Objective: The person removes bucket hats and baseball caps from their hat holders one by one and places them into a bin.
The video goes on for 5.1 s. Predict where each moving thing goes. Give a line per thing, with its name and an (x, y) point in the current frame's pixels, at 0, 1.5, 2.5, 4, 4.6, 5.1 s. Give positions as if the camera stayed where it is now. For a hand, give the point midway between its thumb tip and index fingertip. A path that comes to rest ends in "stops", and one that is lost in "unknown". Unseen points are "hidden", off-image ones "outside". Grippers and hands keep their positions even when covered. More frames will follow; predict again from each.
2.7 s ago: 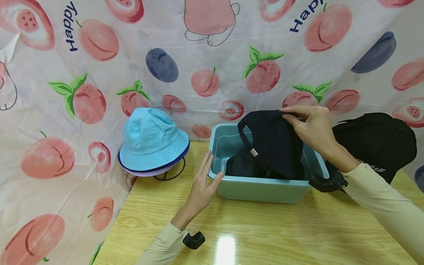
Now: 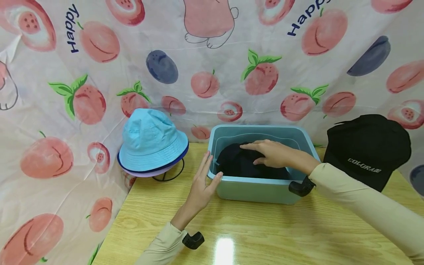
right hand: (248, 155) (276, 142) (309, 126) (357, 124) (374, 125) (377, 124)

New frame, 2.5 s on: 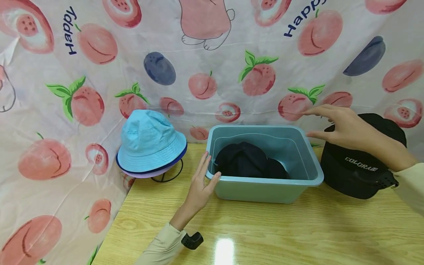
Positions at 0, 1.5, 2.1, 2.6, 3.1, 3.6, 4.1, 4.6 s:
black baseball cap with white lettering: (359, 157) (359, 157) (359, 157) (361, 154) (361, 153) (365, 153) (369, 152) (368, 153)
right hand: (306, 126) (353, 124) (370, 125) (374, 124) (383, 125) (386, 121) (384, 108) (386, 111)

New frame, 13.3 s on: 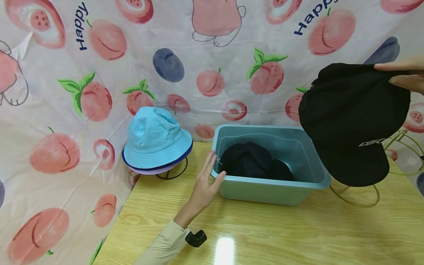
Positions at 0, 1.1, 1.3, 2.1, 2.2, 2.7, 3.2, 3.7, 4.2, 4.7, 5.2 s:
black baseball cap with white lettering: (353, 120) (315, 117) (308, 118) (290, 123) (288, 125) (281, 134) (270, 141) (263, 150) (253, 156) stops
right hand: (380, 67) (340, 69) (332, 74) (303, 87) (300, 90) (284, 102) (273, 110) (267, 124) (257, 136) (248, 145) (248, 150)

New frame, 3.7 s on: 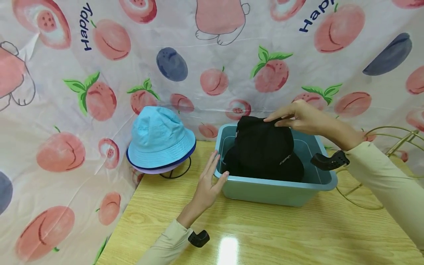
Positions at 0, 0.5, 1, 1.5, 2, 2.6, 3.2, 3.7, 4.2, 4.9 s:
black baseball cap with white lettering: (267, 149) (257, 156) stops
left hand: (224, 162) (225, 162) (225, 161) (226, 160) (227, 161) (218, 155) (198, 139) (186, 124) (168, 111) (159, 107)
right hand: (271, 123) (261, 135) (252, 145) (252, 149) (259, 149) (277, 148) (302, 156) (319, 163) (323, 168) (319, 167)

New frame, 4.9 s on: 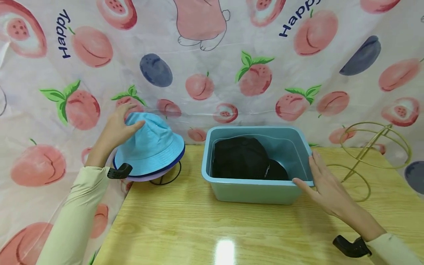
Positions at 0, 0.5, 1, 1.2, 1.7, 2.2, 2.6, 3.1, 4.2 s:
light blue bucket hat: (149, 145) (149, 145) (151, 144) (152, 143) (152, 142) (151, 141) (147, 133) (141, 117) (158, 112)
left hand: (144, 113) (147, 119) (145, 119) (144, 118) (141, 115) (134, 113) (126, 104) (112, 87) (129, 73)

